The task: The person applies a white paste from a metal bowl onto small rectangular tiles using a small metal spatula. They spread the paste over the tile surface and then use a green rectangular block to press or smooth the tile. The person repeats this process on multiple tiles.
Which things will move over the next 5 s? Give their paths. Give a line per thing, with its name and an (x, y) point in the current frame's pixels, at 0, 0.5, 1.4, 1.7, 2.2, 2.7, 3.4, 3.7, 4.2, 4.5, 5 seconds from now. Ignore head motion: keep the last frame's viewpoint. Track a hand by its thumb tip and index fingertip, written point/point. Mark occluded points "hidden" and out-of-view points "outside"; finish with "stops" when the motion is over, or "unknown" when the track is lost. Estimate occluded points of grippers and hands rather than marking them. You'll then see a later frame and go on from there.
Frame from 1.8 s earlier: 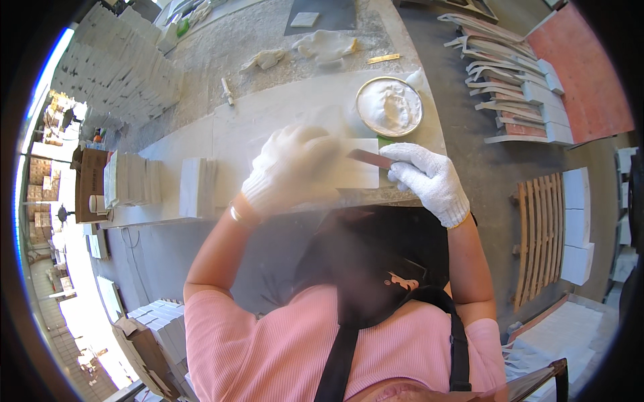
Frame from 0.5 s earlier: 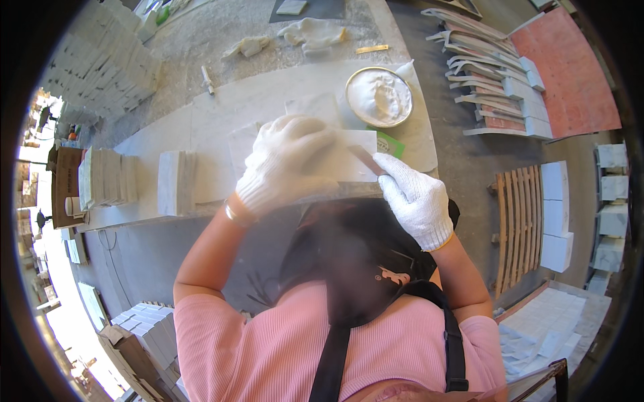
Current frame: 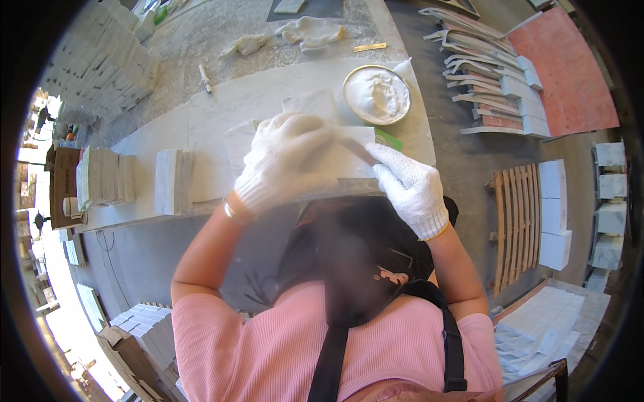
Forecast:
small metal spatula: (361, 153) (354, 160) (369, 163) (356, 159) (347, 161) (411, 172) (360, 118) (360, 164) (361, 169) (364, 164) (362, 174)
left hand: (333, 186)/(328, 131) (334, 187)/(329, 133) (334, 187)/(329, 133) (335, 187)/(331, 132) (335, 186)/(330, 133) (341, 211)/(338, 137) (340, 189)/(343, 132) stops
right hand: (377, 169)/(372, 146) (371, 178)/(364, 154) (386, 182)/(383, 159) (367, 181)/(366, 156) (360, 184)/(357, 158) (425, 190)/(416, 174) (367, 135)/(352, 118) (366, 177)/(351, 161) (367, 177)/(348, 161) (369, 175)/(352, 156) (368, 182)/(355, 164)

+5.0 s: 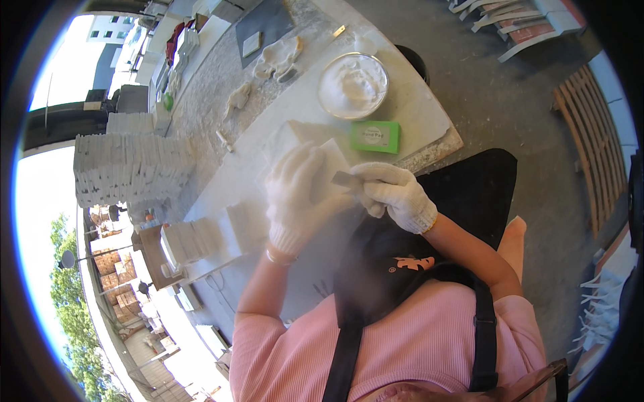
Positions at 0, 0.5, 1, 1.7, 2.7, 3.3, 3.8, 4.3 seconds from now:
small metal spatula: (351, 182) (410, 128) (397, 86) (379, 94) stops
green rectangular block: (374, 137) (374, 137) (374, 137) (376, 136) (385, 151) (353, 152) (369, 144) (394, 145)
white rectangular tile: (318, 172) (309, 174) (311, 170) (322, 179) (321, 184) (318, 187) (321, 182) (332, 179)
left hand: (344, 200)/(318, 151) (331, 195)/(319, 157) (318, 164)/(319, 138) (338, 213)/(316, 159) (339, 217)/(318, 163) (337, 215)/(318, 163) (338, 212)/(316, 162) (342, 209)/(328, 162)
right hand: (366, 185)/(348, 172) (422, 147)/(411, 121) (406, 90)/(401, 76) (383, 154)/(372, 128) (390, 180)/(389, 128) (378, 183)/(370, 134) (374, 174)/(374, 123) (395, 157)/(397, 115)

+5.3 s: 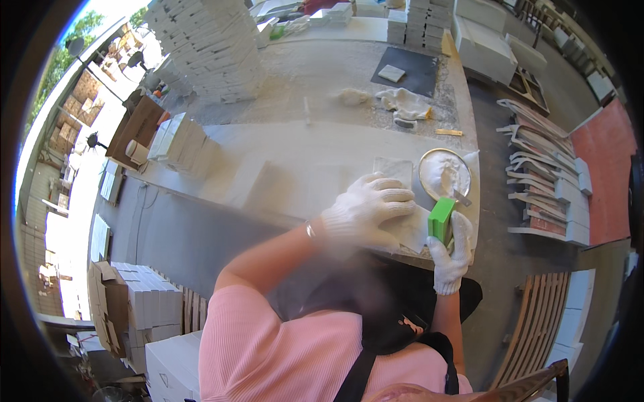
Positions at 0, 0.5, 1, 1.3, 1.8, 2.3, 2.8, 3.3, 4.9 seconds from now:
green rectangular block: (442, 221) (453, 220) (452, 228) (444, 228) (436, 253) (428, 229) (438, 233) (426, 235) (427, 227)
left hand: (392, 247)/(413, 210) (390, 253)/(407, 205) (384, 254)/(405, 208) (375, 232)/(365, 183) (402, 201)/(416, 177) (407, 208)/(416, 173) stops
right hand: (430, 242)/(451, 214) (437, 235)/(460, 209) (450, 239)/(461, 215) (460, 238)/(441, 216) (456, 263)/(429, 233) (423, 238)/(435, 210) (428, 246)/(441, 214) (414, 261)/(436, 220) (422, 241)/(436, 214)

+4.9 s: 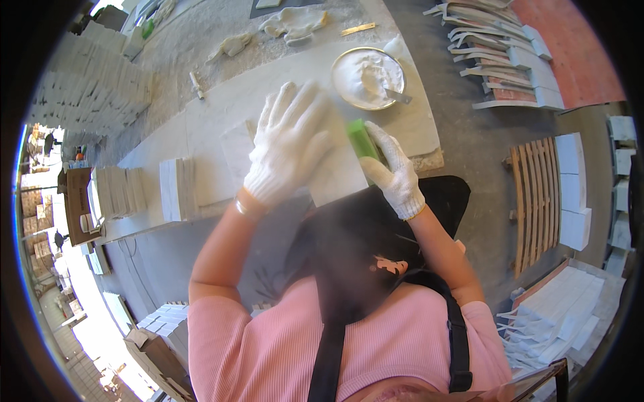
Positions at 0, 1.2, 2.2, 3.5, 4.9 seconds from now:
green rectangular block: (364, 149) (368, 133) stops
white rectangular tile: (331, 162) (330, 157) (332, 154) (413, 141) (426, 214)
left hand: (325, 140)/(322, 97) (327, 134)/(320, 91) (326, 133)/(319, 92) (315, 203)/(312, 167) (423, 209)/(428, 198)
right hand: (366, 167)/(372, 128) (380, 193)/(384, 156) (390, 159)/(424, 118) (427, 180)/(414, 173) (474, 192)/(465, 190)

